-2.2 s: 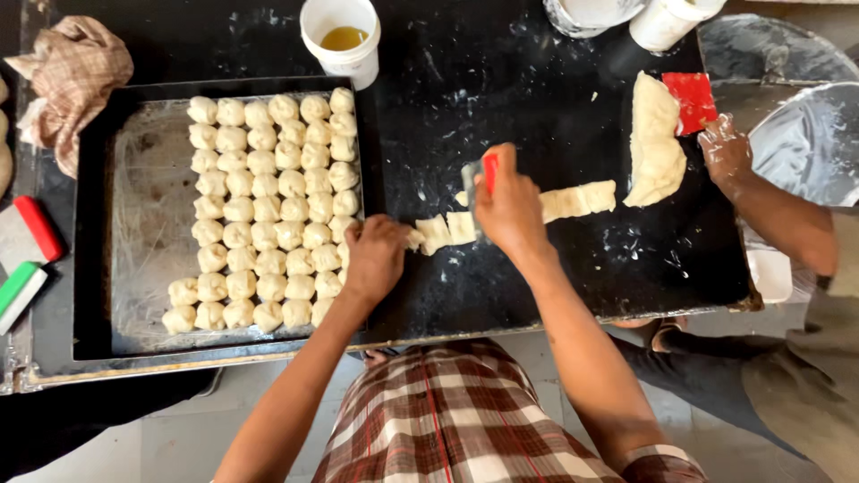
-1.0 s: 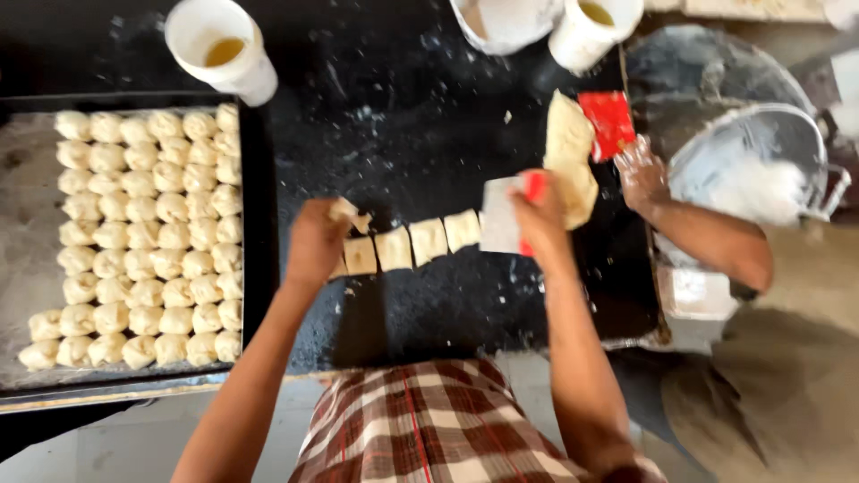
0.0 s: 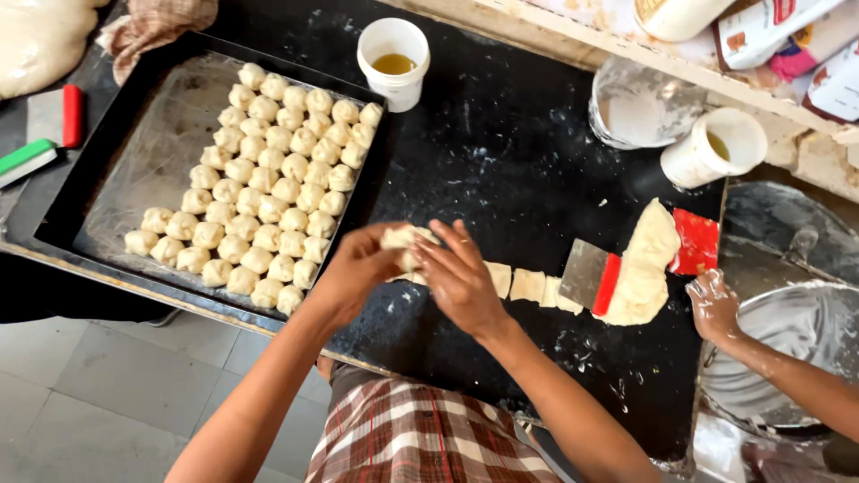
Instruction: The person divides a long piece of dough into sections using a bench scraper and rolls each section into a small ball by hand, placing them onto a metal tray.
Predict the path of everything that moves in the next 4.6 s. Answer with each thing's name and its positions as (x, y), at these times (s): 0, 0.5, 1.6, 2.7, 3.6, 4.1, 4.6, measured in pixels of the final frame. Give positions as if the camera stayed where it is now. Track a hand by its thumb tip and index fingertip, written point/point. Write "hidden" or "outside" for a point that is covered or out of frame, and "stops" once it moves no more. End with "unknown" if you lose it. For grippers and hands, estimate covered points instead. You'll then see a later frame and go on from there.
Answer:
small dough piece: (407, 240) (397, 255) (269, 251) (184, 197) stops
small dough piece: hidden hidden hidden (435, 265) (417, 246) (387, 262) (319, 212)
left hand: (403, 243)/(417, 227) (398, 273)/(396, 262) (278, 275)/(293, 232) (333, 241)/(346, 223) (426, 266)/(429, 245) (387, 266)/(387, 256) (297, 246)/(312, 205)
right hand: (425, 268)/(415, 251) (415, 265)/(412, 250) (285, 250)/(285, 190) (444, 276)/(437, 257) (437, 258)/(434, 246) (397, 262)/(395, 248) (306, 234)/(315, 199)

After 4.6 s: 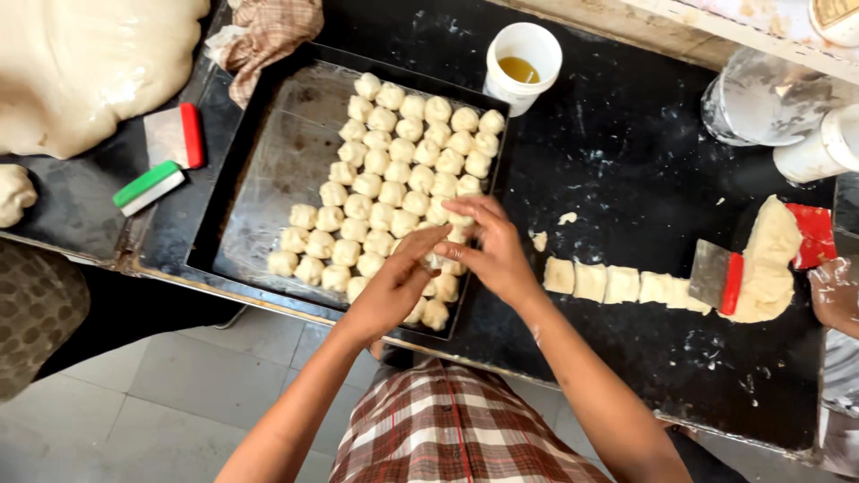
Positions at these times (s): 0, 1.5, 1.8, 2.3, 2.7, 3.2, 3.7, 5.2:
small dough piece: (454, 235) (318, 188) stops
small dough piece: (558, 275) (515, 230) (556, 261) (575, 254) (519, 244) (445, 238) (293, 118) (333, 170)
small dough piece: (591, 280) (591, 280) (591, 280) (591, 280) (591, 280) (591, 280) (591, 280) (577, 251)
left hand: (435, 269)/(449, 229) (498, 237)/(499, 212) (540, 273)/(543, 239) (549, 272)/(574, 250) (512, 256)/(516, 235) (432, 250)/(449, 220) (205, 184)/(188, 144) (594, 262)/(597, 246)
right hand: (442, 257)/(447, 222) (529, 260)/(524, 236) (545, 266)/(548, 246) (574, 269)/(577, 240) (544, 289)/(556, 254) (442, 252)/(453, 236) (290, 142)/(276, 107) (608, 295)/(617, 277)

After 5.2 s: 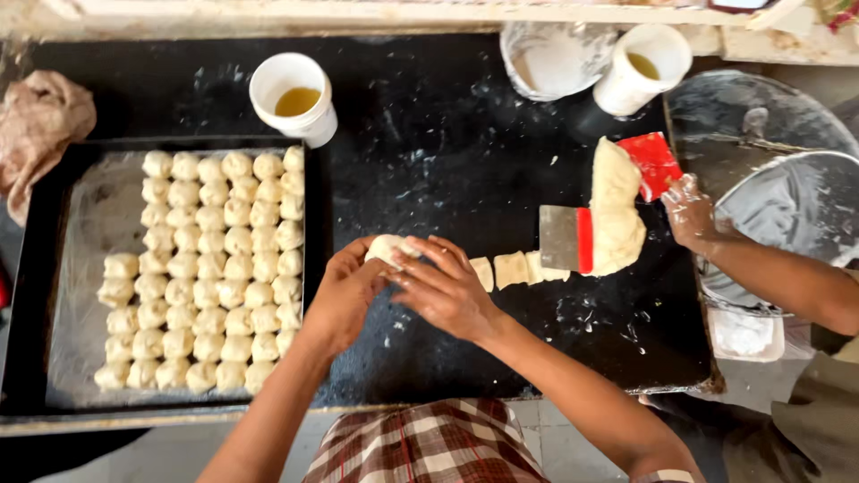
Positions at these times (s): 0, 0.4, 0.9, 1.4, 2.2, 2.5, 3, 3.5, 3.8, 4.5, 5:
small dough piece: (391, 250) (371, 285) (303, 277) (217, 274) (115, 238) stops
small dough piece: (481, 274) (481, 274) (481, 274) (481, 274) (481, 274) (481, 274) (433, 249) (423, 267) (447, 254) (459, 253) (413, 242)
left hand: (389, 262)/(396, 242) (373, 293)/(371, 275) (298, 294)/(290, 282) (213, 286)/(233, 254) (168, 305)/(138, 273) (190, 274)/(189, 264) (357, 280)/(360, 239) (402, 292)/(409, 247) (425, 271)/(431, 253) (439, 286)/(453, 254) (406, 258)/(407, 235)
right hand: (402, 293)/(394, 276) (385, 295)/(382, 286) (307, 279)/(301, 266) (208, 310)/(191, 302) (147, 254)/(132, 220) (371, 281)/(375, 267) (439, 260)/(430, 235) (431, 274)/(424, 248) (452, 262)/(449, 236) (461, 262)/(458, 231) (451, 302)/(453, 266)

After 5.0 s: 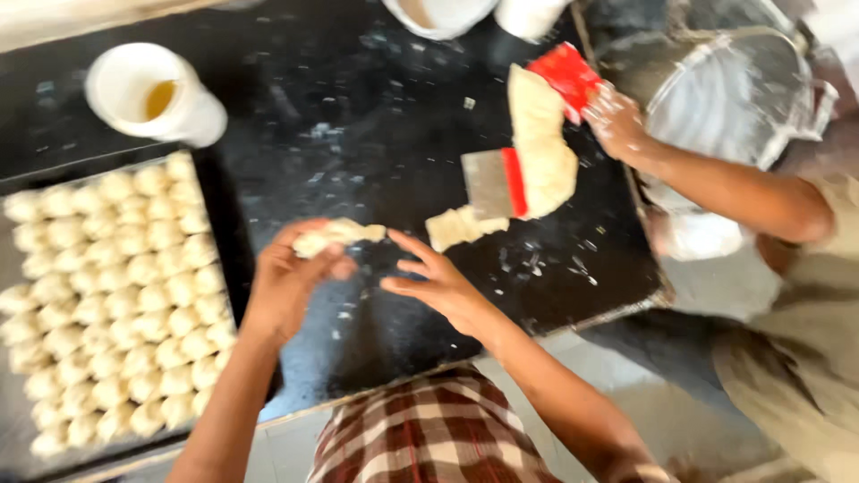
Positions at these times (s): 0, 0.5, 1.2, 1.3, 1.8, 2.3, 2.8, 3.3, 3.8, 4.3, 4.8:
small dough piece: (333, 237) (274, 285) (17, 290) (7, 276) stops
small dough piece: (444, 231) (444, 231) (444, 231) (444, 231) (444, 231) (352, 240) (325, 266) (263, 280) (201, 304) (55, 275) outside
left hand: (334, 253)/(330, 228) (287, 284)/(300, 252) (46, 281)/(24, 258) (45, 276)/(24, 258) (225, 271)/(215, 242) (356, 246)/(356, 208) (334, 280)/(315, 261) (260, 293)/(258, 260) (194, 316)/(202, 278) (64, 294)/(84, 272) (89, 238)/(91, 222)
right hand: (385, 290)/(381, 252) (302, 314)/(282, 296) (359, 280)/(351, 269) (379, 262)/(370, 252) (389, 266)/(384, 247) (371, 259)/(361, 233) (342, 255)/(327, 244) (286, 299)/(271, 291) (232, 345)/(213, 322) (244, 277)/(238, 263) (447, 242)/(456, 228)

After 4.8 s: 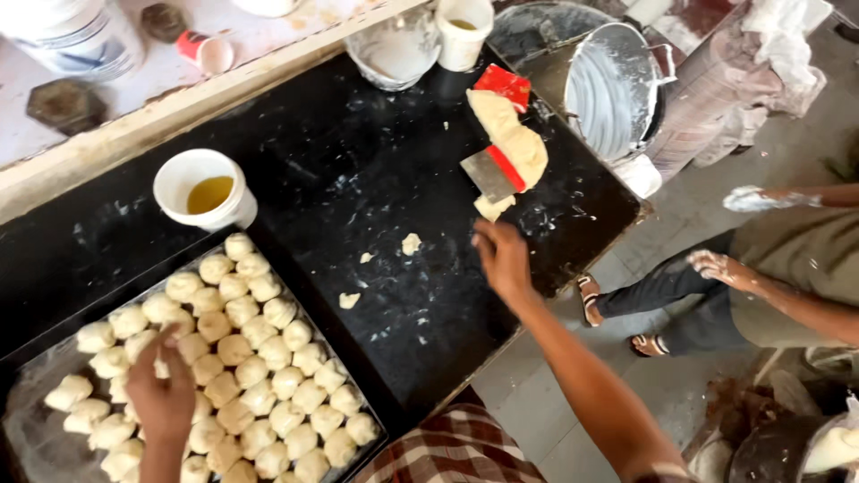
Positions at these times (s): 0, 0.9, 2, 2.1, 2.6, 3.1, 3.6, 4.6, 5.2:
bench scraper with red handle: (493, 173) (504, 131) (483, 164) (449, 221) (503, 165) (479, 176) stops
small dough piece: (489, 208) (489, 208) (415, 291) (416, 290) (390, 287) (448, 278) (446, 247) (382, 300) (346, 381)
small dough piece: hidden (484, 201) (434, 265) (436, 265) (433, 275) stops
left hand: (178, 339)/(171, 326) (361, 291)/(362, 278) (415, 302)/(401, 289) (416, 302)/(403, 290) (373, 297)/(383, 283) (443, 294)/(407, 255) (425, 256)/(433, 236) (395, 322)/(394, 294) (340, 398)/(343, 365)
right hand: (477, 238)/(480, 225) (493, 173)/(489, 147) (484, 172)/(493, 159) (455, 226)/(464, 208) (506, 151)/(505, 148) (457, 269)/(441, 254) (487, 262)/(484, 231) (424, 294)/(409, 266) (371, 424)/(350, 425)

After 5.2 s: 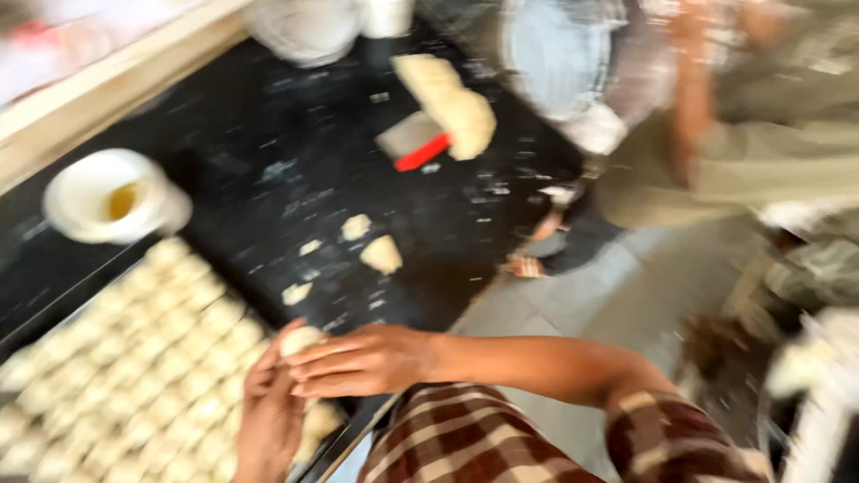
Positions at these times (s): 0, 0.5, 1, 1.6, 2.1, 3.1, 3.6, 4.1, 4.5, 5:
small dough piece: (303, 343) outside (20, 366) stops
small dough piece: (381, 254) (381, 254) (381, 254) (392, 242) (370, 226) (359, 244) (300, 321) (257, 474) outside outside
left hand: (295, 360)/(296, 328) outside outside (171, 342)/(132, 335) (309, 268)/(279, 244) (353, 250)/(345, 227) (308, 333)/(275, 312) (253, 478)/(231, 450) outside outside
right hand: (321, 381)/(297, 384) outside (131, 348)/(108, 347) (403, 263)/(387, 253) (369, 229)/(350, 224) (382, 253)/(367, 240) (341, 331)/(327, 330) outside/(198, 481) outside (359, 278)/(344, 260)

